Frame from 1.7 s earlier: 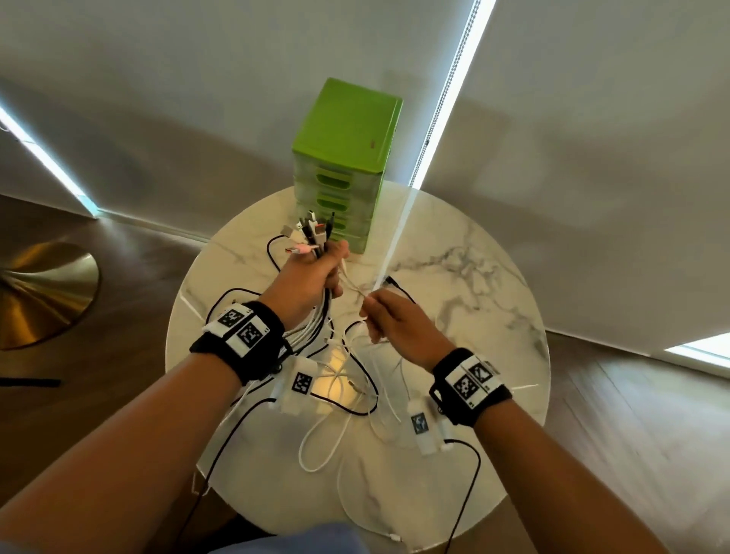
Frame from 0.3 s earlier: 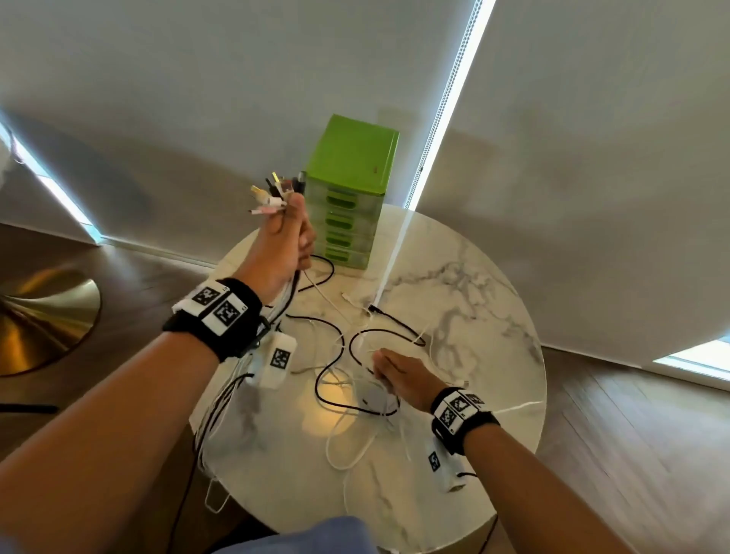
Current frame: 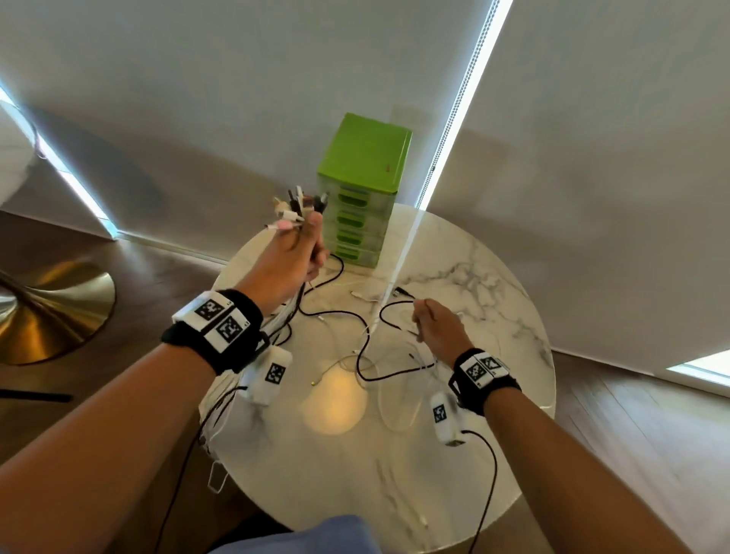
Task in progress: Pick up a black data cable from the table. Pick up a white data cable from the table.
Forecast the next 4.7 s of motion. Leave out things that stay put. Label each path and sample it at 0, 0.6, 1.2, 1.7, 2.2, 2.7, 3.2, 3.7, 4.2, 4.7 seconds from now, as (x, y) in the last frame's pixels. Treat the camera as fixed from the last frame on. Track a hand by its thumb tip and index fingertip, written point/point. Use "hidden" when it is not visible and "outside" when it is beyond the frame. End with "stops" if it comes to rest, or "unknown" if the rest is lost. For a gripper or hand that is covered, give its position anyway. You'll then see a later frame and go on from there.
bundle of black and white cables: (300, 228) (342, 255) (325, 236) (357, 273) (308, 223) (284, 208) (356, 274) (326, 239) (343, 262) (512, 338)
white data cable: (399, 337) (370, 312) (392, 303) (381, 319) (384, 318) (376, 309) (376, 314) (376, 302) (362, 327) (500, 420)
black data cable: (348, 320) (348, 320) (358, 306) (357, 325) (298, 294) stops
left hand: (316, 212)/(319, 247) (358, 244)/(376, 279) (345, 230)/(344, 269) (383, 281)/(375, 302) (337, 227)/(337, 239) (315, 202)/(315, 216) (378, 273)/(376, 295) (346, 238)/(341, 271) (365, 266)/(357, 296) (537, 353)/(502, 371)
right hand: (415, 300)/(415, 323) (361, 306)/(365, 329) (397, 288)/(398, 312) (386, 290)/(383, 299) (420, 351)/(411, 337) (408, 347)/(405, 360) (381, 301)/(379, 315) (386, 314)/(386, 324) (394, 303)/(390, 292) (519, 395)/(506, 396)

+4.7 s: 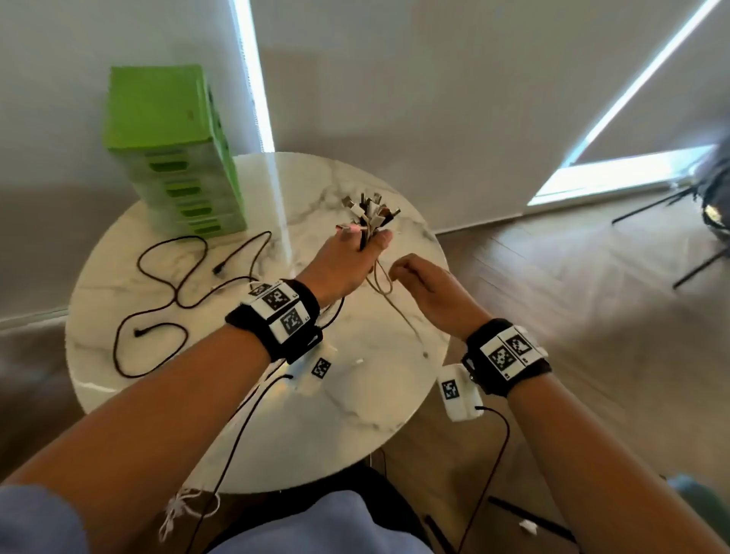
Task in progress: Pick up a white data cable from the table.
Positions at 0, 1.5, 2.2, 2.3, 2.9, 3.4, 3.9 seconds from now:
bundle of black and white cables: (367, 226) (462, 255) (464, 258) (470, 254) (479, 245) (496, 263) (480, 257)
white data cable: (390, 299) (501, 321) (466, 297) (468, 309) (478, 365) hidden hidden
left hand: (391, 228)/(373, 258) (487, 256)/(479, 281) (486, 250)/(489, 269) (492, 244)/(497, 262) (498, 214)/(503, 242) (528, 222)/(518, 253) (518, 209)/(507, 230)
right hand: (397, 271)/(389, 278) (491, 294)/(495, 275) (443, 325)/(457, 292) (447, 311)/(450, 299) (488, 342)/(502, 296) (459, 319)/(463, 330) (513, 332)/(521, 335)

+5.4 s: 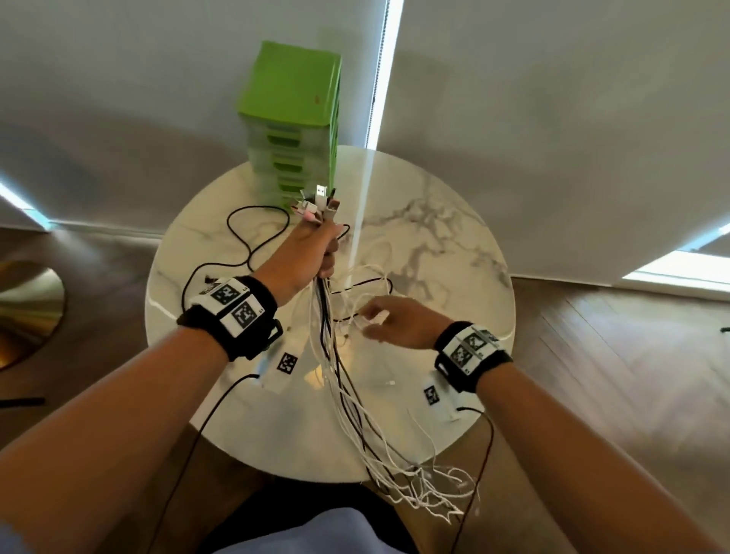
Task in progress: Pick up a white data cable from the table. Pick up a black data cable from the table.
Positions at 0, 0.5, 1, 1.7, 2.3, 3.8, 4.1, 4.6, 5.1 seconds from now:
bundle of black and white cables: (322, 274) (347, 270) (352, 263) (303, 265) (310, 269) (283, 252) (223, 214) (278, 237) (222, 200)
white data cable: (367, 299) (380, 298) (405, 226) (344, 268) (329, 294) (301, 265) (322, 273) (309, 235) (321, 262)
left hand: (337, 226)/(325, 234) (364, 234)/(354, 239) (365, 231)/(357, 237) (321, 224)/(312, 238) (322, 225)/(323, 254) (274, 187)/(296, 222) (192, 148)/(211, 180) (307, 204)/(302, 237) (236, 165)/(240, 193)
right hand: (363, 330)/(362, 319) (400, 307)/(406, 301) (457, 182)/(461, 181) (340, 249)/(338, 264) (322, 250)/(319, 264) (298, 255)/(310, 288) (356, 295)/(370, 320) (322, 233)/(333, 255) (348, 283)/(361, 297)

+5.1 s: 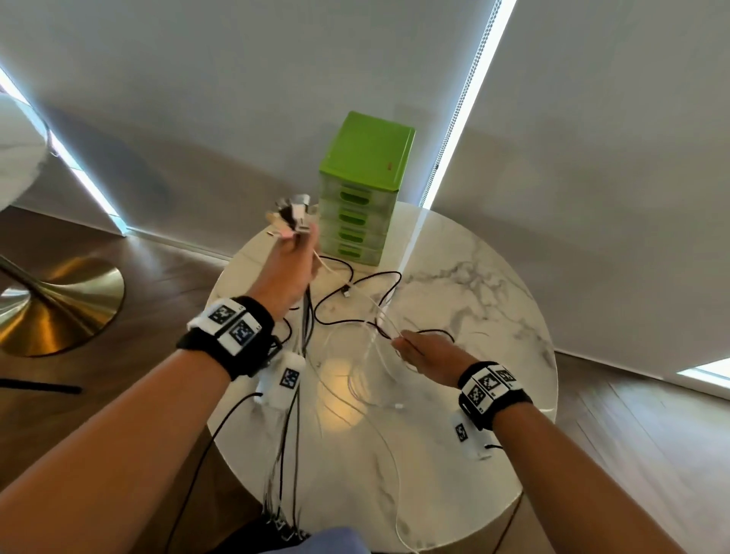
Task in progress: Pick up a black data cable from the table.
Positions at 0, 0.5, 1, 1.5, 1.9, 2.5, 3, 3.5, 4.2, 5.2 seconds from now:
bundle of black and white cables: (300, 251) (264, 236) (117, 265) outside outside outside outside (92, 336) (94, 330) (276, 281)
white data cable: (382, 326) (374, 318) (206, 277) (131, 348) (81, 391) (44, 389) hidden hidden hidden hidden
left hand: (318, 223)/(317, 247) (287, 212)/(291, 239) (145, 241)/(163, 253) outside outside outside outside/(13, 312) (109, 378)/(106, 374) (86, 348)/(137, 337) (293, 267)/(295, 275)
right hand: (394, 340)/(404, 356) (372, 311)/(375, 297) (215, 289)/(208, 299) (190, 373)/(193, 358) (38, 372)/(35, 362) (139, 396)/(152, 349) outside (29, 354)/(22, 345) (95, 324)/(102, 331) (251, 393)/(261, 355)

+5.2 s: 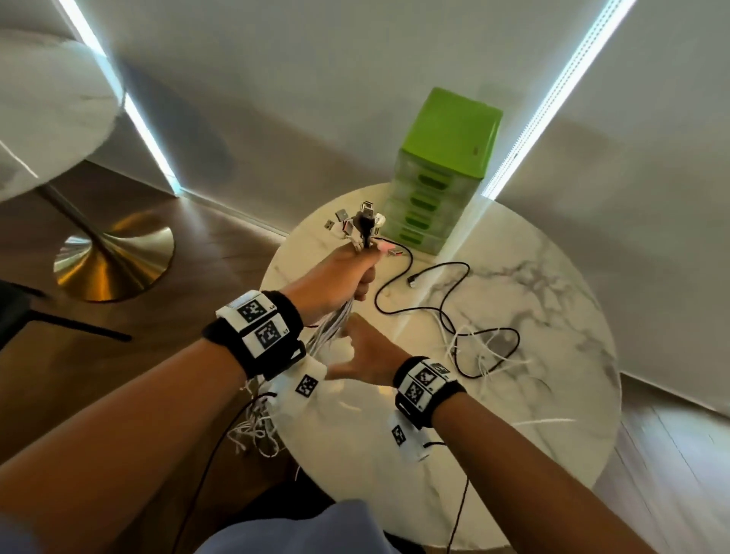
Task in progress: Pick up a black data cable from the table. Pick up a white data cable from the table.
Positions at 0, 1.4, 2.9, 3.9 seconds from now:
bundle of black and white cables: (359, 263) (379, 271) (442, 316) (452, 313)
white data cable: (473, 348) (473, 348) (474, 360) (500, 336)
left hand: (379, 250)/(380, 259) (403, 265)/(401, 281) (468, 329)/(453, 334) (479, 328)/(466, 331)
right hand: (317, 371)/(326, 334) (406, 283)/(412, 285) (501, 366)/(506, 349) (530, 322)/(530, 315)

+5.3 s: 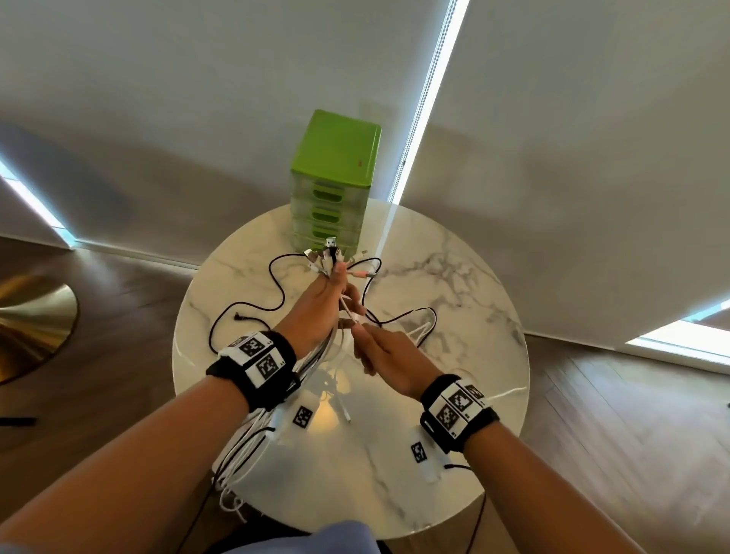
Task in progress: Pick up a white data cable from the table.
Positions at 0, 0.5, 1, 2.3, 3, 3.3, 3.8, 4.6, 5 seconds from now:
bundle of black and white cables: (333, 280) (240, 231) (309, 272) (308, 279) (261, 248) (222, 229) (91, 273) outside outside
white data cable: (359, 326) (371, 334) (338, 305) (338, 283) (341, 319) (349, 310) (184, 357) (19, 375) outside
left hand: (340, 258)/(363, 280) (235, 183)/(265, 208) (320, 253)/(329, 286) (327, 284)/(340, 280) (281, 225)/(291, 221) (244, 205)/(255, 202) (97, 228)/(121, 220) outside outside
right hand: (355, 325)/(361, 358) (385, 338)/(391, 362) (325, 305)/(327, 324) (329, 286)/(322, 283) (344, 339)/(353, 357) (376, 333)/(375, 349) (232, 343)/(234, 341) (75, 360)/(58, 369) (10, 376)/outside

